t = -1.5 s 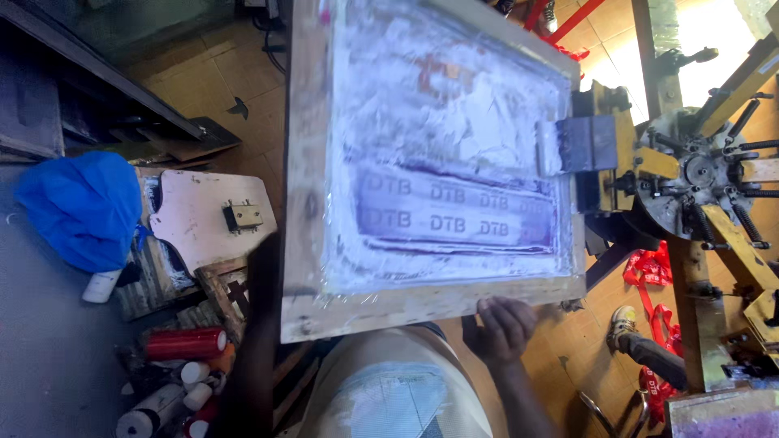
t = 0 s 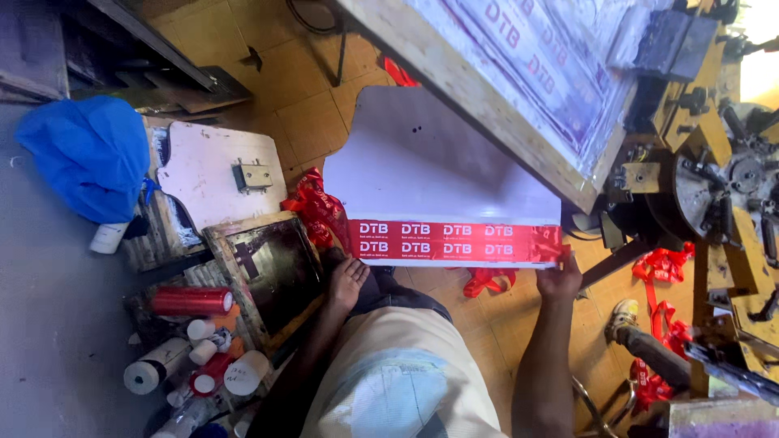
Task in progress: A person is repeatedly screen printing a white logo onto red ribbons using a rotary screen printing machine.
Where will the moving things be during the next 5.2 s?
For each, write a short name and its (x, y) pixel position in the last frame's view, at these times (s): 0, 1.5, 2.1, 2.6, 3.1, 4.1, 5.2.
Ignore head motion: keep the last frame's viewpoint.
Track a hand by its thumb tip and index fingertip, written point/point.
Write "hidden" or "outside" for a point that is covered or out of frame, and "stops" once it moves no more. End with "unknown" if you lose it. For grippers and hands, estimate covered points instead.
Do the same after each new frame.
red satin ribbon: (453, 252) (395, 251) (379, 250) (377, 250) (378, 252) (389, 250) (456, 256)
left hand: (352, 255)/(354, 257) (213, 253)/(208, 255) (181, 250)/(188, 249) (180, 242)/(186, 245) (190, 247)/(193, 250) (232, 251)/(232, 252) (328, 215)/(345, 235)
right hand: (572, 251)/(563, 252) (564, 259)/(565, 259) (565, 256)/(568, 263) (560, 255)/(564, 262) (556, 254)/(562, 263) (546, 251)/(563, 265) (571, 235)/(555, 237)

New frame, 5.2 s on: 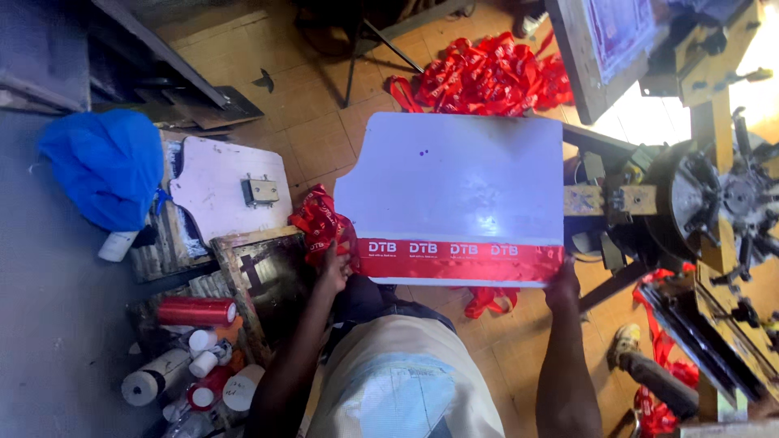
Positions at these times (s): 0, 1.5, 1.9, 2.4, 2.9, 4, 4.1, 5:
red satin ribbon: (456, 251) (432, 251) (403, 257) (386, 254) (382, 254) (382, 251) (390, 251) (463, 255)
left hand: (335, 232)/(350, 251) (260, 248)/(256, 249) (214, 251)/(215, 257) (188, 251)/(199, 250) (194, 245)/(192, 251) (208, 244)/(212, 241) (232, 238)/(233, 238) (378, 267)/(376, 251)
right hand: (571, 257)/(555, 259) (613, 269)/(612, 257) (582, 265)/(584, 260) (567, 261)/(572, 271) (569, 259)/(575, 272) (562, 259)/(571, 273) (561, 261)/(569, 274) (555, 262)/(556, 262)

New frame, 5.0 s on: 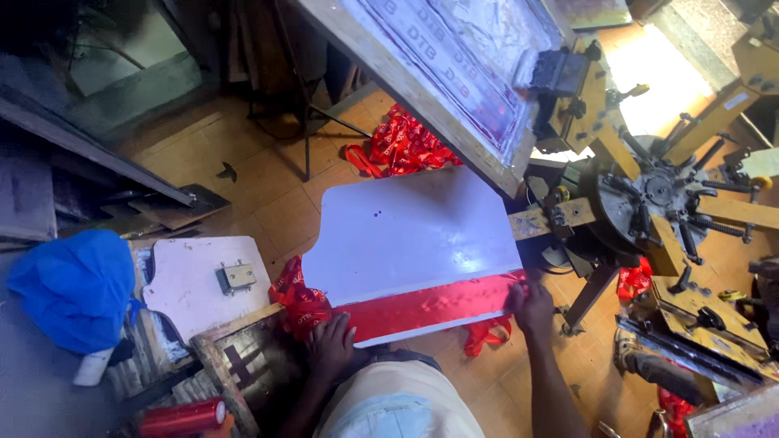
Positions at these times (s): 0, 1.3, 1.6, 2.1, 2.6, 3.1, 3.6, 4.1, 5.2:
wooden printing screen: (450, 55) (410, 77) (411, 125) (407, 222) (398, 269) (395, 266) (399, 257) stops
ink-covered squeegee: (551, 71) (551, 71) (551, 71) (551, 71) (507, 216) (478, 236) (458, 270) (461, 267) (392, 275)
red satin ribbon: (424, 301) (408, 317) (408, 317) hidden hidden hidden hidden hidden hidden
left hand: (353, 330)/(348, 314) (304, 339)/(316, 342) (268, 310)/(302, 316) (287, 307)/(272, 305) (295, 346)/(289, 351) (301, 337)/(302, 343) (306, 326)/(307, 330) (304, 326)/(305, 330) (312, 327)/(306, 322)
right hand: (516, 286)/(518, 286) (498, 238)/(504, 239) (439, 286)/(464, 267) (479, 344)/(479, 340) (507, 213)/(524, 217) (489, 240)/(491, 235) (478, 284)/(481, 278) (486, 269)/(495, 283) (442, 290)/(450, 284)

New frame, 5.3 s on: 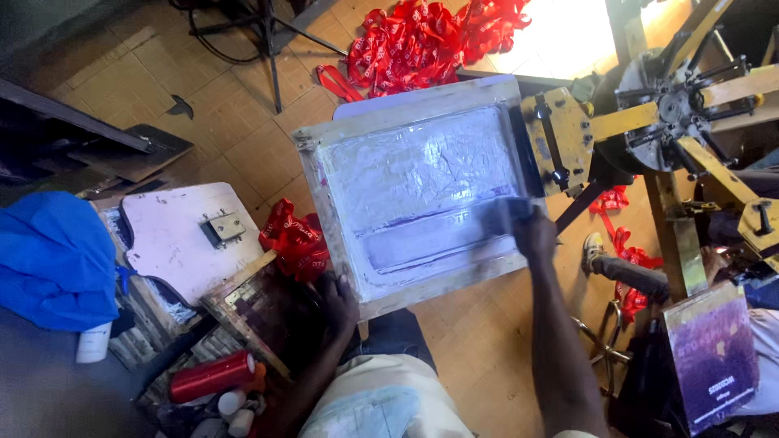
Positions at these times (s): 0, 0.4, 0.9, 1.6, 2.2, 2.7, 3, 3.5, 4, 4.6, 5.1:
wooden printing screen: (420, 195) (420, 195) (425, 194) (421, 196) (433, 199) (447, 199) (485, 178) (519, 141) (507, 109) (558, 51) (558, 51)
ink-covered squeegee: (505, 215) (506, 217) (383, 248) (444, 219) (512, 167) (702, 94) stops
red satin ribbon: (436, 262) (436, 262) (436, 262) (436, 262) (436, 262) (436, 262) (436, 262) (436, 262) (436, 262) (468, 249) (471, 243)
left hand: (343, 277)/(334, 275) (339, 278)/(331, 271) (342, 280)/(340, 286) (342, 279)/(342, 289) (345, 280)/(341, 278) (351, 292)/(356, 292) (357, 291)/(355, 306) (359, 274)/(361, 288) (372, 273)/(381, 280) (374, 281)/(378, 282) (377, 282)/(374, 277)
right hand: (513, 217)/(525, 213) (510, 219)/(524, 215) (406, 261)/(415, 247) (447, 222)/(454, 213) (514, 164)/(525, 153) (463, 301)/(472, 291) (483, 342)/(495, 322) (518, 278)/(520, 271) (527, 228)/(522, 232) (570, 211)/(570, 223) (568, 211)/(573, 220)

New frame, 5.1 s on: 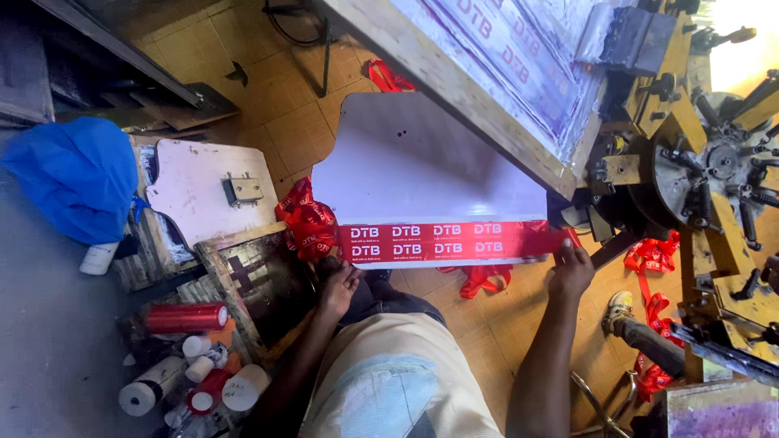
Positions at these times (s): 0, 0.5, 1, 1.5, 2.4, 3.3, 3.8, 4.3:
red satin ribbon: (450, 249) (480, 261) (402, 252) (380, 258) (370, 257) (369, 254) (371, 252) (399, 251)
left hand: (348, 264)/(347, 260) (333, 250)/(331, 252) (220, 259)/(220, 260) (192, 261)/(196, 268) (181, 258)/(178, 258) (198, 260)/(193, 259) (202, 266)/(200, 264) (258, 253)/(256, 257)
right hand: (565, 241)/(568, 252) (649, 261)/(646, 249) (559, 249)/(565, 248) (548, 251)/(552, 262) (556, 255)/(558, 266) (552, 250)/(557, 264) (547, 249)/(553, 260) (533, 249)/(550, 263)

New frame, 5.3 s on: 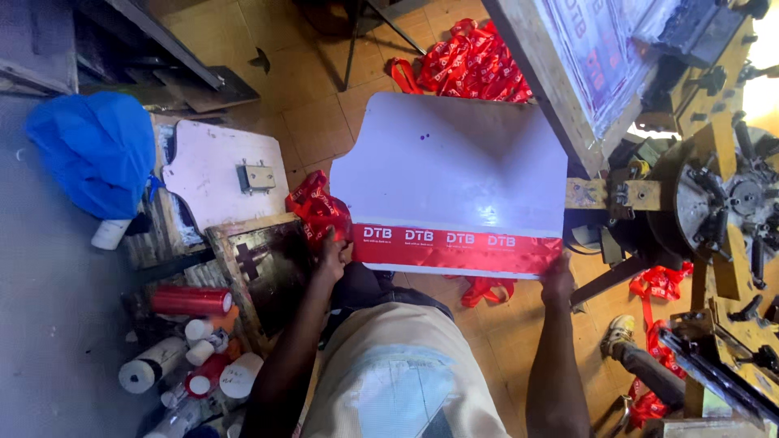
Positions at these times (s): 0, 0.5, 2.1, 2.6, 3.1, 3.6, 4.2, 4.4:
red satin ribbon: (456, 240) (455, 239) (398, 241) (383, 237) (382, 239) (378, 239) (388, 238) (418, 237)
left hand: (334, 224)/(349, 238) (355, 238)/(353, 241) (199, 229)/(204, 228) (203, 261)/(195, 239) (208, 264)/(186, 233) (221, 247)/(198, 234) (244, 226)/(234, 226) (298, 230)/(292, 228)
right hand: (569, 252)/(546, 261) (568, 254)/(563, 250) (566, 262)/(570, 257) (565, 262)/(567, 254) (571, 252)/(574, 265) (572, 252)/(574, 265) (563, 248)/(571, 264) (544, 248)/(560, 257)

